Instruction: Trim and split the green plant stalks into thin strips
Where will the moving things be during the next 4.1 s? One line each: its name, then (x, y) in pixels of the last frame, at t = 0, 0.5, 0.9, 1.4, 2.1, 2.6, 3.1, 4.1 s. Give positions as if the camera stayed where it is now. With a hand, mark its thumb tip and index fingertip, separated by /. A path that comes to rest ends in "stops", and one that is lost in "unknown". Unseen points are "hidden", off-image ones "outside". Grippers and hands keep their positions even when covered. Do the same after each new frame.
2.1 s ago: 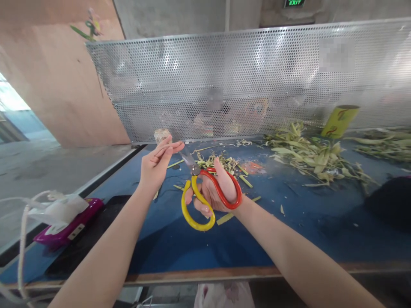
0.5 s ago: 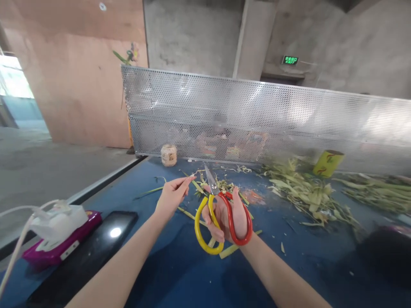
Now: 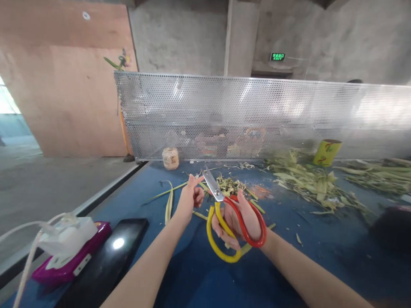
scissors with red and yellow handles: (223, 208) (220, 210) (217, 216) (216, 217) (224, 205) (227, 200) (228, 200) (245, 188)
left hand: (192, 172)/(206, 177) (198, 175)/(210, 188) (177, 171)/(182, 163) (186, 171)/(186, 161) (198, 178)/(207, 197) (198, 178)/(206, 194) unknown
right hand: (241, 188)/(221, 236) (237, 192)/(216, 241) (233, 195)/(217, 252) (232, 195)/(217, 252) (242, 188)/(222, 232) (245, 186)/(223, 225) (248, 185)/(227, 223) (262, 176)/(233, 200)

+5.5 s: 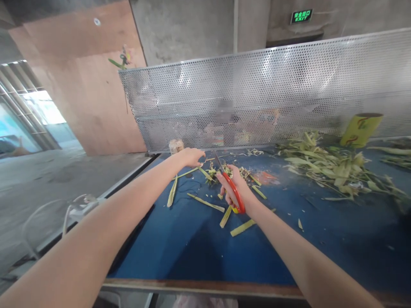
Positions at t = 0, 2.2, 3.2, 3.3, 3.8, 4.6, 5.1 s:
left hand: (202, 169)/(205, 160) (204, 165)/(199, 150) (211, 129)/(208, 120) (209, 139)/(205, 129) (195, 179)/(204, 161) (198, 172)/(207, 154) (201, 165)/(200, 150)
right hand: (214, 175)/(228, 162) (212, 178)/(225, 166) (219, 171)/(230, 166) (220, 170)/(231, 165) (219, 171)/(231, 166) (219, 171)/(230, 166) (224, 170)/(232, 166)

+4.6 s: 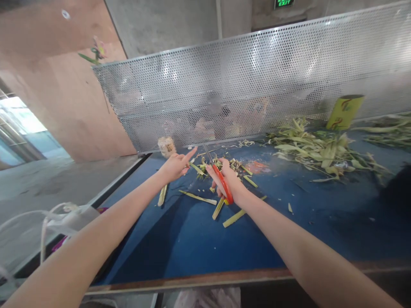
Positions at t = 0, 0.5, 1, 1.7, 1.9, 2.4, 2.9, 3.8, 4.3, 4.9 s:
scissors with red and yellow handles: (220, 175) (219, 175) (220, 176) (219, 176) (218, 176) (218, 166) (223, 163) (232, 154) (256, 154) (264, 153)
left hand: (188, 168)/(196, 149) (191, 161)/(188, 145) (186, 174)/(189, 157) (185, 174)/(190, 154) (187, 164)/(183, 146) (204, 171)/(204, 151) (187, 163)/(185, 148) (184, 176)/(183, 160) (161, 164)/(165, 161) (161, 163)/(170, 162)
right hand: (207, 165)/(220, 159) (212, 163)/(221, 159) (205, 167)/(220, 159) (205, 166)/(220, 159) (202, 168)/(219, 159) (203, 169)/(218, 151) (208, 170)/(217, 154) (214, 156)/(226, 144) (241, 147)/(256, 138) (249, 146)/(264, 137)

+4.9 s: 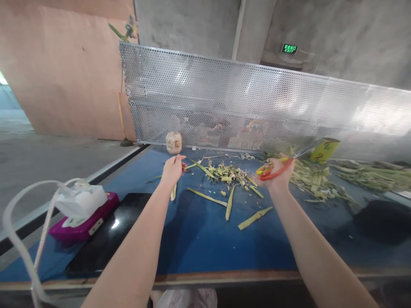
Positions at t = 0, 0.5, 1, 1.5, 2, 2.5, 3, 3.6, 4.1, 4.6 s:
scissors with red and yellow handles: (281, 168) (254, 165) (233, 176) (243, 169) (249, 167) (227, 184) (224, 186) (223, 189) (222, 187) (227, 181)
left hand: (181, 156)/(187, 158) (204, 165)/(208, 160) (213, 177)/(217, 165) (204, 163)/(209, 154) (190, 154)/(190, 145) (196, 158)/(191, 135) (200, 158)/(199, 136) (199, 158)/(201, 140) (202, 158)/(205, 139) (201, 152)/(200, 144)
right hand: (270, 159)/(281, 155) (245, 168)/(244, 157) (218, 180)/(223, 169) (228, 173)/(236, 162) (235, 164)/(244, 161) (233, 167)/(225, 205) (230, 170)/(221, 206) (226, 172)/(214, 214) (227, 170)/(214, 212) (235, 166)/(222, 202)

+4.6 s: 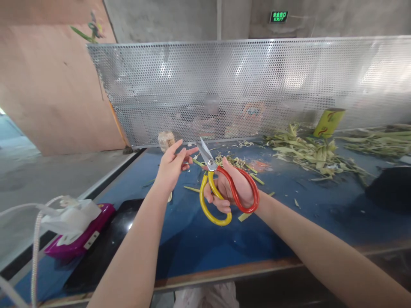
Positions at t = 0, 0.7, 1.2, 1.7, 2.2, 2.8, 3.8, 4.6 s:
scissors with red and yellow handles: (216, 175) (218, 172) (220, 169) (220, 168) (221, 168) (221, 168) (220, 170) (217, 174)
left hand: (187, 148)/(186, 140) (203, 159)/(203, 151) (202, 158)/(208, 155) (201, 158)/(204, 152) (202, 158)/(207, 158) (202, 159)/(209, 162) (198, 158)/(201, 156) (193, 158)/(197, 154)
right hand: (224, 157)/(212, 198) (225, 156)/(214, 189) (227, 153)/(214, 176) (230, 151)/(219, 183) (228, 152)/(205, 164) (234, 151)/(216, 181) (239, 153)/(210, 185) (238, 156)/(212, 198)

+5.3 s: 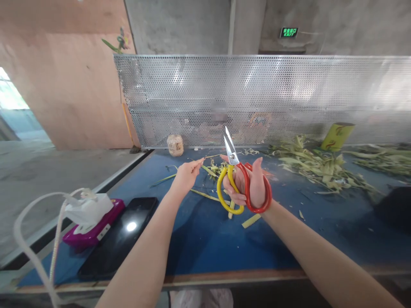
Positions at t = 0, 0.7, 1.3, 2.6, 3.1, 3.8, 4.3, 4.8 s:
scissors with red and yellow handles: (236, 170) (242, 165) (253, 159) hidden (258, 158) (259, 158) (258, 158) (252, 160)
left hand: (199, 166)/(204, 159) (199, 159)/(202, 155) (204, 165)/(203, 161) (209, 173)/(214, 159) (212, 175)/(214, 161) (215, 178)/(215, 162) (225, 168)/(218, 153) (226, 157)/(218, 141)
right hand: (260, 158)/(230, 193) (258, 153)/(231, 178) (264, 147)/(243, 172) unknown

